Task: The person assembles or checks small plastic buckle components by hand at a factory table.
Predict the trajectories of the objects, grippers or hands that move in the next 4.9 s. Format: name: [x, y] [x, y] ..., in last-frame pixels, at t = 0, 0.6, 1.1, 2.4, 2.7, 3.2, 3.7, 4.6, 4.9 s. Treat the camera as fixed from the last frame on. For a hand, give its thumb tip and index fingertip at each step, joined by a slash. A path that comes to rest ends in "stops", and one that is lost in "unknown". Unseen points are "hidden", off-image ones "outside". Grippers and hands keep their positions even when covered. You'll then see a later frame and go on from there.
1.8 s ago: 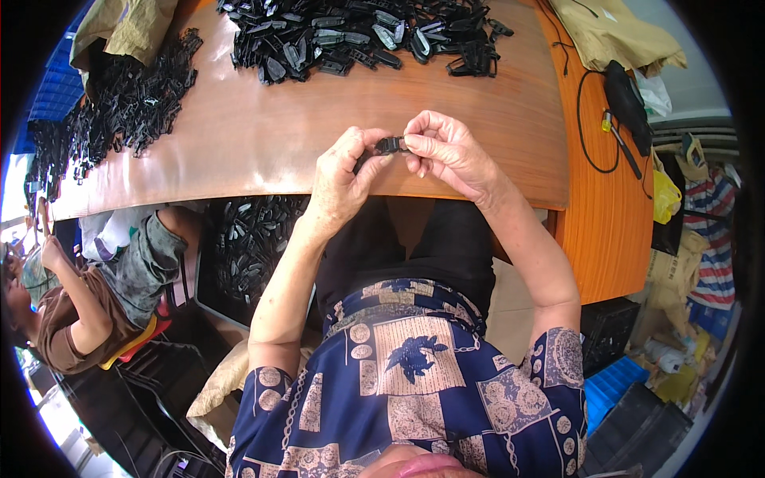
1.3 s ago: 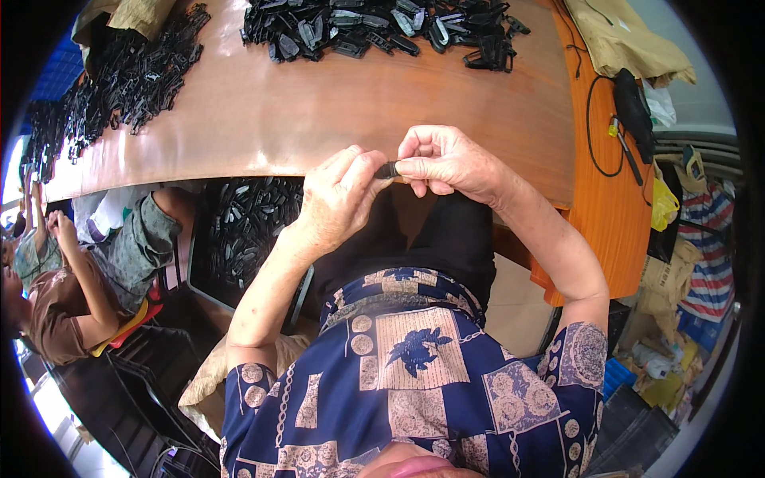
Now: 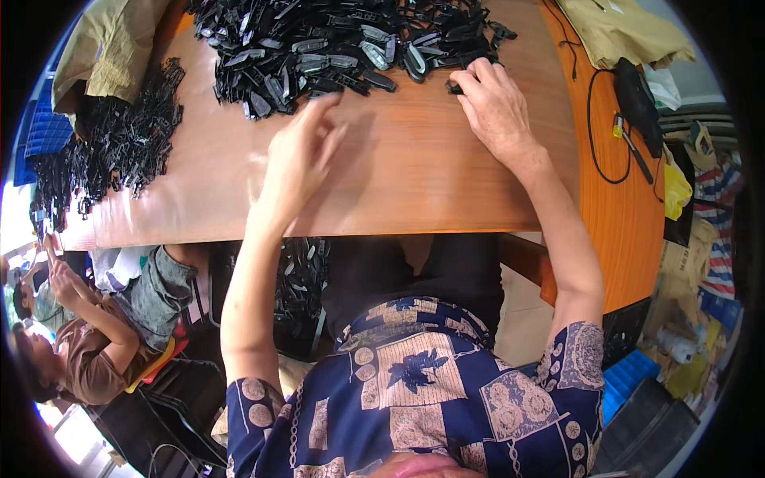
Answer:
black plastic buckle body: [325, 86] [345, 94] [371, 168] [396, 223] [399, 200] [403, 138] hidden hidden hidden
black plastic buckle frame: hidden [475, 52] [422, 131] [409, 222] [409, 212] [414, 144] hidden hidden hidden
black plastic buckle body: [379, 80] [379, 80] [379, 80] [379, 80] [379, 80] [379, 80] [380, 78] [384, 169] [387, 180]
black plastic buckle frame: hidden hidden [462, 86] [462, 86] [462, 86] [462, 86] [444, 112] [405, 169] [404, 180]
left hand: [340, 132]/[335, 107] [347, 107]/[346, 83] [382, 183]/[366, 175] [399, 235]/[394, 213] [403, 218]/[399, 200] [407, 140]/[424, 140] [383, 79]/[367, 76] [386, 180]/[376, 164] [389, 191]/[381, 173]
right hand: [460, 99]/[459, 91] [470, 55]/[469, 51] [423, 136]/[428, 129] [416, 220]/[414, 216] [411, 202]/[391, 205] [424, 146]/[405, 170] [441, 97]/[454, 83] [417, 164]/[407, 162] [410, 174]/[402, 174]

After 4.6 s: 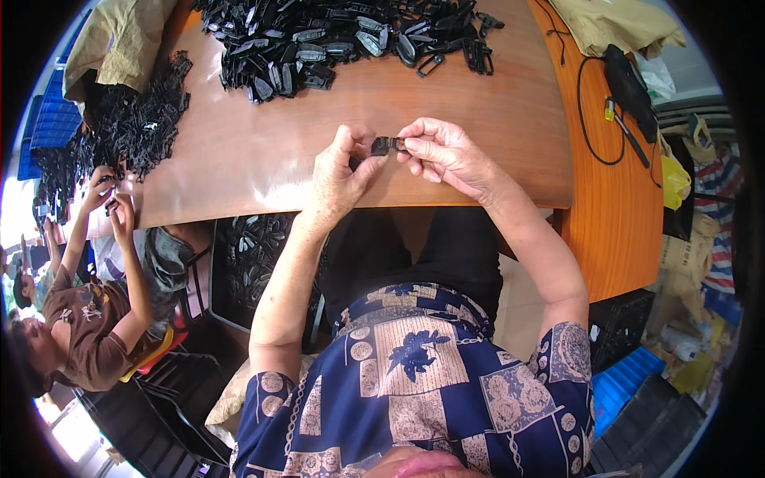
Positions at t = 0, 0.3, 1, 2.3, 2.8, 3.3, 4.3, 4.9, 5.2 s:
black plastic buckle body: [380, 146] [382, 155] [362, 201] hidden hidden hidden hidden hidden hidden
black plastic buckle frame: [400, 145] [398, 153] [375, 203] hidden hidden hidden hidden hidden hidden
black plastic buckle body: [317, 76] [317, 76] [317, 76] [302, 71] [362, 109] [390, 157] [394, 177] [386, 138] hidden
black plastic buckle frame: [430, 63] [430, 63] [430, 63] hidden [434, 104] [408, 161] [410, 186] [392, 147] hidden
left hand: [382, 157]/[373, 142] [385, 166]/[378, 149] [370, 214]/[360, 200] [284, 88]/[302, 75] [377, 123]/[357, 123] [390, 172]/[385, 145] [401, 194]/[398, 181] [373, 128]/[379, 123] [286, 82]/[284, 68]
right hand: [411, 139]/[402, 138] [404, 147]/[398, 149] [371, 196]/[366, 198] [441, 71]/[435, 67] [441, 95]/[429, 86] [416, 157]/[411, 153] [412, 171]/[399, 175] [406, 134]/[392, 137] [441, 14]/[449, 0]

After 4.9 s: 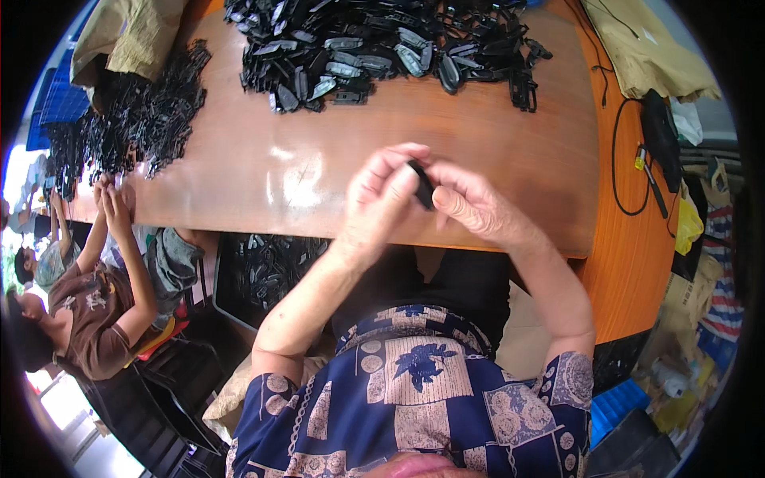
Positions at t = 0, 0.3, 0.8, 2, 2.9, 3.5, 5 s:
black plastic buckle body: [348, 97] [348, 97] [373, 116] [382, 162] [395, 224] [355, 256] hidden
black plastic buckle frame: hidden hidden [461, 76] [427, 151] [413, 216] [372, 251] hidden
left hand: [405, 167]/[411, 160] [310, 93]/[309, 77] [356, 126]/[356, 115] [400, 175]/[399, 145] [406, 229]/[394, 207] [367, 261]/[361, 246] [265, 262]/[255, 246]
right hand: [440, 179]/[423, 175] [486, 34]/[496, 19] [482, 97]/[478, 83] [438, 149]/[429, 143] [419, 219]/[416, 210] [373, 248]/[361, 246] [429, 236]/[424, 209]

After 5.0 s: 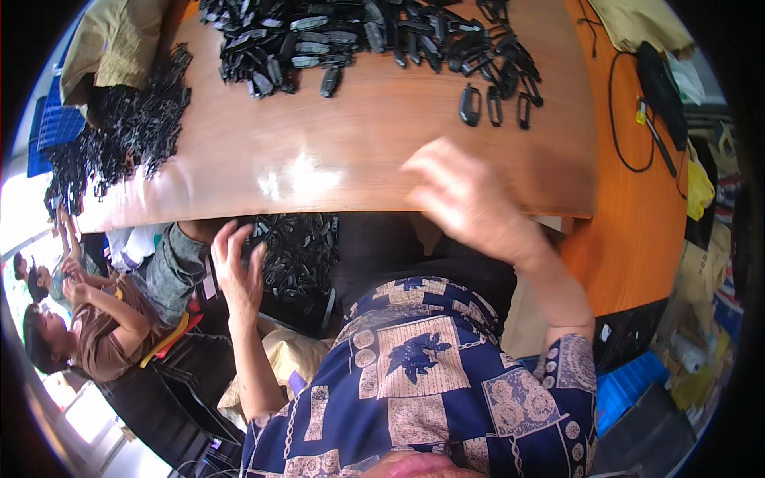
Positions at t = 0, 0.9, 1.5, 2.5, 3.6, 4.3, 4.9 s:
black plastic buckle body: [330, 81] [344, 107] [375, 166] [394, 188] hidden hidden hidden
black plastic buckle frame: [470, 105] [458, 75] [394, 161] [422, 197] hidden hidden hidden
black plastic buckle body: hidden [332, 82] [332, 82] [332, 82] [369, 108] [393, 180] [387, 163]
black plastic buckle frame: [494, 106] [494, 106] [494, 106] [494, 106] [409, 106] [408, 179] [399, 185]
left hand: [262, 241]/[251, 225] [340, 105]/[350, 85] [384, 174]/[380, 151] [395, 192]/[404, 174] [372, 121]/[368, 103] [393, 185]/[390, 165] [384, 175]/[394, 156]
right hand: [421, 201]/[414, 172] [460, 81]/[463, 72] [405, 158]/[398, 151] [418, 172]/[377, 198] [425, 109]/[423, 99] [417, 176]/[419, 169] [414, 166]/[380, 191]

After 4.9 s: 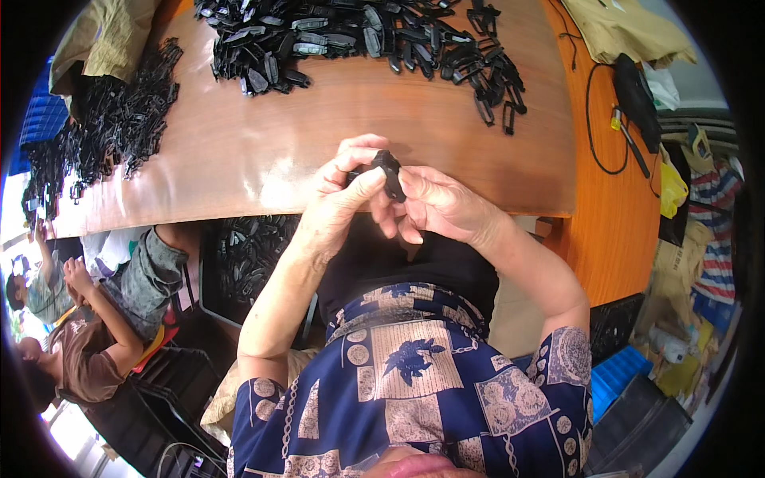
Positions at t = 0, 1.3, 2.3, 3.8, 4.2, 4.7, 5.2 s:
black plastic buckle body: [296, 78] [353, 131] [389, 159] hidden hidden hidden hidden
black plastic buckle frame: [484, 110] [438, 122] [402, 157] hidden hidden hidden hidden
black plastic buckle body: hidden [259, 106] [259, 106] [264, 96] [281, 103] [370, 153] [367, 182]
black plastic buckle frame: [508, 117] [508, 117] [508, 117] [510, 118] [477, 107] [386, 151] [382, 178]
black plastic buckle frame: hidden hidden hidden hidden [444, 92] [396, 123] [396, 123]
left hand: [378, 175]/[386, 158] [354, 127]/[343, 102] [391, 168]/[389, 148] [252, 114]/[268, 95] [280, 115]/[283, 95] [370, 164]/[367, 148] [372, 190]/[367, 173]
right hand: [407, 167]/[372, 192] [447, 126]/[447, 118] [406, 156]/[410, 155] [501, 123]/[514, 110] [481, 99]/[466, 91] [392, 148]/[387, 144] [386, 174]/[389, 175]

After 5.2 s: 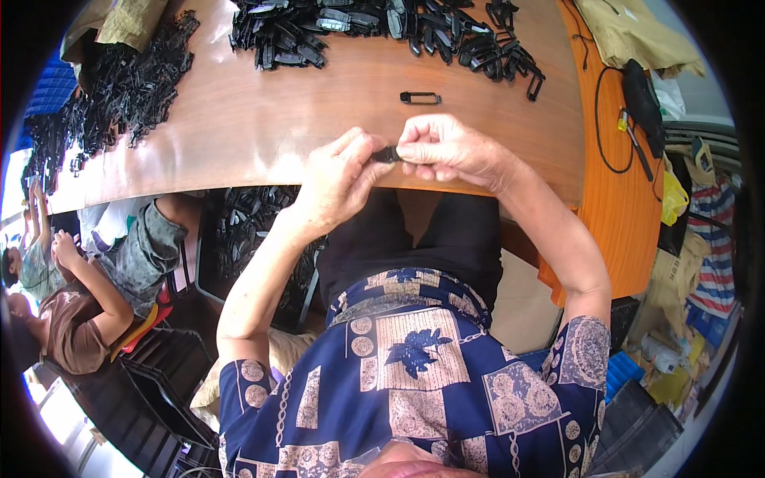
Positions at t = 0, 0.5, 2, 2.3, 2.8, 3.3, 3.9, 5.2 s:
black plastic buckle body: [382, 155] [349, 145] hidden hidden hidden hidden hidden hidden
black plastic buckle frame: [397, 153] [358, 162] hidden hidden hidden hidden hidden hidden
black plastic buckle body: [311, 55] [311, 55] [316, 107] [340, 127] [347, 143] [344, 154] [332, 128] hidden
black plastic buckle frame: [421, 98] [421, 98] [389, 112] [369, 120] [366, 139] [359, 148] [349, 144] hidden
black plastic buckle body: hidden hidden [311, 54] [311, 54] [311, 54] [311, 54] [311, 54] [330, 64]
left hand: [386, 165]/[381, 148] [350, 153]/[363, 140] [319, 122]/[308, 116] [347, 142]/[337, 117] [349, 154]/[345, 131] [353, 168]/[342, 146] [340, 148]/[337, 131] [340, 79]/[324, 69]
right hand: [401, 150]/[403, 152] [366, 150]/[336, 165] [393, 116]/[386, 97] [373, 119]/[373, 110] [379, 131]/[377, 127] [368, 145]/[373, 141] [352, 128]/[329, 151] [442, 9]/[440, 11]

